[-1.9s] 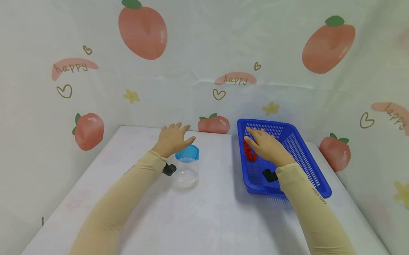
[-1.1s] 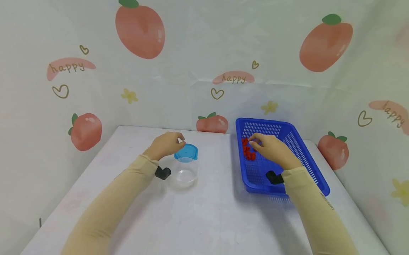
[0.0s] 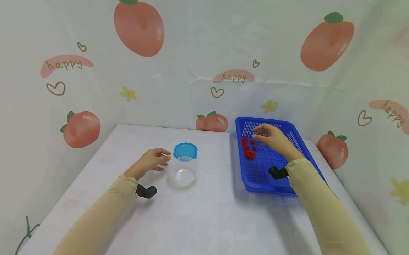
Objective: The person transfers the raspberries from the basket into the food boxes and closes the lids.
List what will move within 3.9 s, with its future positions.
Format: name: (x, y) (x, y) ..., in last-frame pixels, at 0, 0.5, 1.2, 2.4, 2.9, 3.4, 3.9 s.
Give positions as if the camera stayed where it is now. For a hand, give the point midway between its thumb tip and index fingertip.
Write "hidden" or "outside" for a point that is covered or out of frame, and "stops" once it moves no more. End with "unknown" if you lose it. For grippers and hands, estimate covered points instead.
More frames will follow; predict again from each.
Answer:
red raspberry: (252, 156) (252, 156) (252, 156) (253, 154) (253, 154) (253, 153) (253, 140)
right hand: (252, 134) (253, 140) (253, 152) (251, 159) (251, 159) (250, 158) (251, 143)

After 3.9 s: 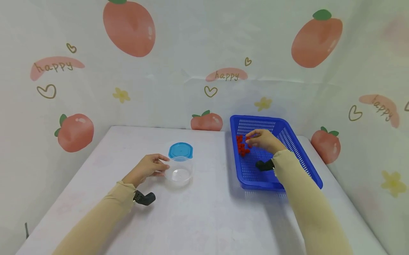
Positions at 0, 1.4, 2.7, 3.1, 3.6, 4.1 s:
red raspberry: (247, 137) (190, 159) (186, 173) stops
right hand: (245, 140) (186, 160) (176, 169) (176, 168) (181, 162) (212, 137)

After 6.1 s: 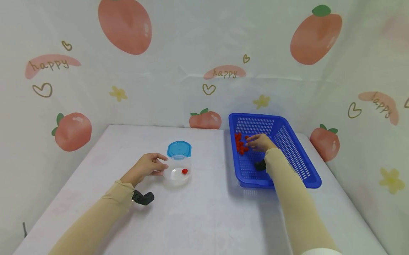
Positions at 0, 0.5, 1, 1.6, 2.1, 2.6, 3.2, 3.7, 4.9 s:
red raspberry: (246, 149) (246, 149) (246, 149) (245, 143) (246, 128) (239, 126) (216, 140) (196, 159) (182, 178)
right hand: (246, 143) (246, 149) (246, 151) (245, 143) (246, 129) (239, 127) (214, 143) (193, 161) (184, 167)

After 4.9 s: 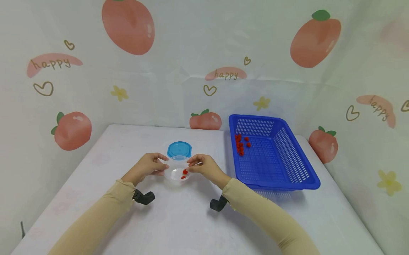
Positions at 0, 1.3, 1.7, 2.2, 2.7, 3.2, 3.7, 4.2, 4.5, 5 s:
red raspberry: (242, 154) (242, 154) (242, 154) (242, 154) (242, 154) (242, 154) (241, 152) (242, 149) (247, 139) (255, 126)
right hand: (185, 167) (186, 164) (200, 149) (241, 122) (245, 139) (242, 153) (240, 153) (240, 150) (246, 140) (255, 125)

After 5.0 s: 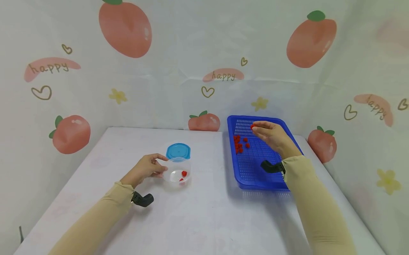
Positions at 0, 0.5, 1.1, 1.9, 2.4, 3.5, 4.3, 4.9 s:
red raspberry: (252, 127) (236, 134) (207, 148) (183, 163) (181, 167) (182, 169) (180, 171) (180, 171)
right hand: (253, 126) (236, 134) (205, 148) (180, 164) (179, 168) stops

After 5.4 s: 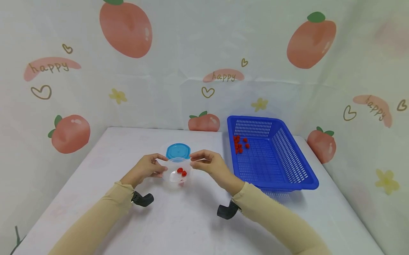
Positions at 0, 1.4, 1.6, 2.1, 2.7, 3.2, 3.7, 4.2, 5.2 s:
red raspberry: (240, 151) (240, 151) (240, 151) (240, 151) (240, 150) (240, 149) (243, 143) (243, 131) (212, 149)
right hand: (188, 161) (251, 121) (248, 127) (239, 143) (238, 151) (239, 152) (242, 145) (242, 133) (210, 151)

